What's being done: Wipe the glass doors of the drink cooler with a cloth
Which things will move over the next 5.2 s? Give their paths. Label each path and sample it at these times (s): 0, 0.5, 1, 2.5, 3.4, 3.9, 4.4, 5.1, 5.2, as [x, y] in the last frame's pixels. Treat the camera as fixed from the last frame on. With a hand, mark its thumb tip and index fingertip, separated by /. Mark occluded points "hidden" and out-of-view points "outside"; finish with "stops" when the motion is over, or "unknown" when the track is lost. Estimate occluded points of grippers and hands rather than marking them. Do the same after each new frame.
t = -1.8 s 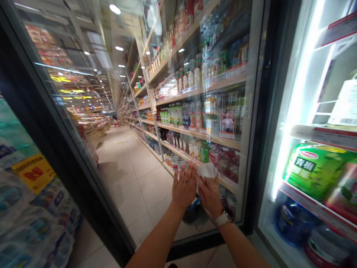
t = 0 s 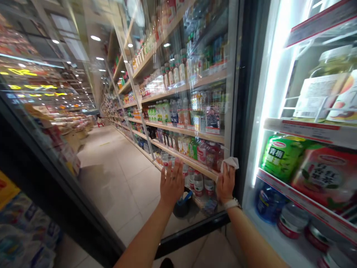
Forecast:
white cloth: [230, 165] [191, 171] [218, 154] [225, 153] [219, 153] [147, 180] [200, 152] [140, 135] [132, 153]
black-framed glass cooler door: [145, 114] [145, 114] [144, 114] [148, 117] [148, 118] [155, 118] [153, 116] [152, 110] [150, 109]
left hand: [182, 175]/[182, 163] [182, 176]/[182, 163] [162, 171]/[157, 158] [163, 173]/[157, 160] [149, 177]/[140, 163] [138, 184]/[125, 167] [141, 182]/[127, 168] [140, 186]/[125, 170] [136, 190]/[117, 177]
right hand: [219, 175]/[223, 163] [187, 186]/[180, 175] [203, 167]/[210, 153] [210, 160]/[223, 148] [207, 163]/[215, 149] [147, 195]/[136, 188] [185, 166]/[191, 151] [141, 157]/[125, 149] [140, 174]/[125, 170]

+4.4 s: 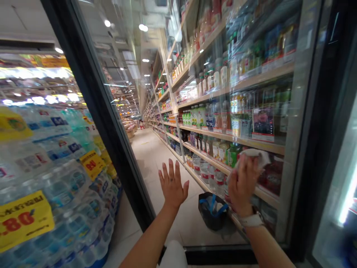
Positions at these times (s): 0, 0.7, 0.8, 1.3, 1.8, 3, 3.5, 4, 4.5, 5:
white cloth: [253, 158] [188, 135] [179, 151] [178, 140] [203, 191] [297, 161] [247, 170] [260, 171] [295, 171] [259, 170]
black-framed glass cooler door: [200, 118] [201, 112] [200, 111] [201, 108] [200, 110] [188, 112] [190, 113] [188, 114] [187, 115] [191, 116]
left hand: [187, 179]/[176, 164] [186, 182]/[174, 166] [183, 186]/[170, 170] [181, 187]/[172, 172] [186, 180]/[177, 166] [237, 176]/[236, 160] [232, 174]/[235, 160] stops
right hand: [232, 171]/[240, 156] [188, 156]/[175, 147] [186, 172]/[173, 165] [186, 159]/[172, 154] [210, 202]/[195, 200] [273, 178]/[284, 163] [240, 186]/[240, 172] [243, 188]/[251, 175] [268, 183]/[283, 171] [245, 186]/[251, 171]

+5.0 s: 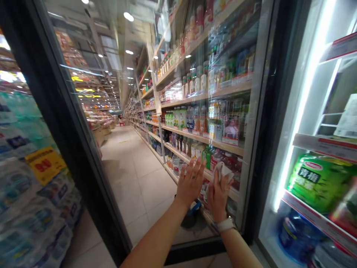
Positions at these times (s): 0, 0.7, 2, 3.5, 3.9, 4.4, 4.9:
white cloth: [223, 170] [222, 174] [231, 171] [227, 169] [247, 171] [251, 168] [230, 172]
left hand: [202, 177]/[205, 164] [205, 179]/[207, 166] [204, 176]/[206, 163] [207, 180]/[206, 169] [208, 185]/[208, 171] [206, 178]/[208, 165] [206, 179]/[208, 166]
right hand: [212, 185]/[217, 172] [212, 186]/[217, 172] [220, 182]/[230, 170] [217, 186]/[222, 172] [236, 182]/[242, 168] [233, 180]/[243, 168] [221, 186]/[225, 173]

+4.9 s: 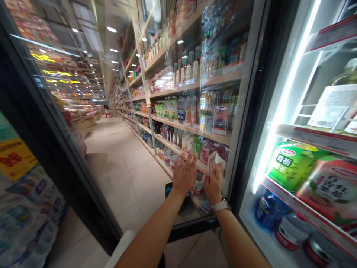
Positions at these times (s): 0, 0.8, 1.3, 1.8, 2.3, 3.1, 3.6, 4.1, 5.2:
white cloth: [216, 161] [225, 156] [226, 173] [206, 165] [213, 161] [216, 160] [207, 166] [198, 168] [208, 151]
black-framed glass cooler door: [152, 108] [151, 108] [150, 108] [150, 107] [152, 108] [152, 108] [152, 108] [153, 108] [167, 109]
left hand: [194, 168]/[196, 156] [195, 168]/[196, 156] [194, 169]/[196, 156] [195, 168]/[196, 156] [195, 169]/[196, 156] [195, 169]/[196, 157] [195, 170]/[197, 157] [185, 169]/[181, 156] [182, 163]/[180, 151]
right hand: [208, 175]/[211, 162] [211, 167]/[220, 154] [215, 179]/[223, 169] [197, 177]/[199, 166] [203, 173]/[208, 160] [209, 172]/[214, 160] [201, 178]/[201, 167] [192, 180]/[193, 169] [198, 166]/[201, 153]

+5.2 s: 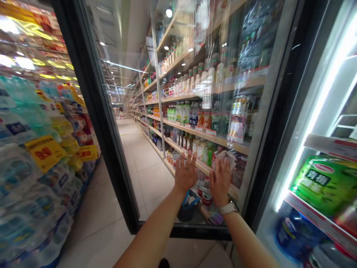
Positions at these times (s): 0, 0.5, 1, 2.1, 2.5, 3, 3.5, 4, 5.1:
white cloth: [225, 159] [205, 173] [224, 160] [207, 178] [236, 162] [229, 163] [209, 177] [243, 157] [208, 171]
right hand: [213, 173]/[217, 161] [212, 186]/[200, 178] [220, 176]/[215, 163] [212, 187]/[202, 182] [226, 175]/[228, 161] [226, 177]/[220, 166] [211, 190]/[202, 183] [231, 170]/[234, 155] [207, 185]/[201, 173]

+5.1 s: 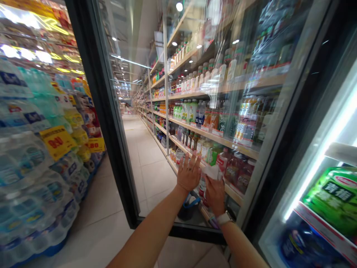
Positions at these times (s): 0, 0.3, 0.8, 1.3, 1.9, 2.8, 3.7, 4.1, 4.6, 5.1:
white cloth: [213, 173] [224, 176] [218, 166] [262, 165] [255, 165] [259, 167] [241, 168] [217, 164] [234, 165] [251, 165]
black-framed glass cooler door: [194, 114] [193, 114] [190, 110] [184, 106] [183, 107] [186, 108] stops
right hand: [211, 186]/[204, 173] [223, 188]/[215, 179] [212, 180]/[209, 167] [244, 173]/[256, 161] [241, 176]/[247, 162] [243, 175]/[253, 163] [228, 178]/[236, 165] [214, 179]/[212, 165] [219, 176]/[225, 162] [237, 176]/[244, 162]

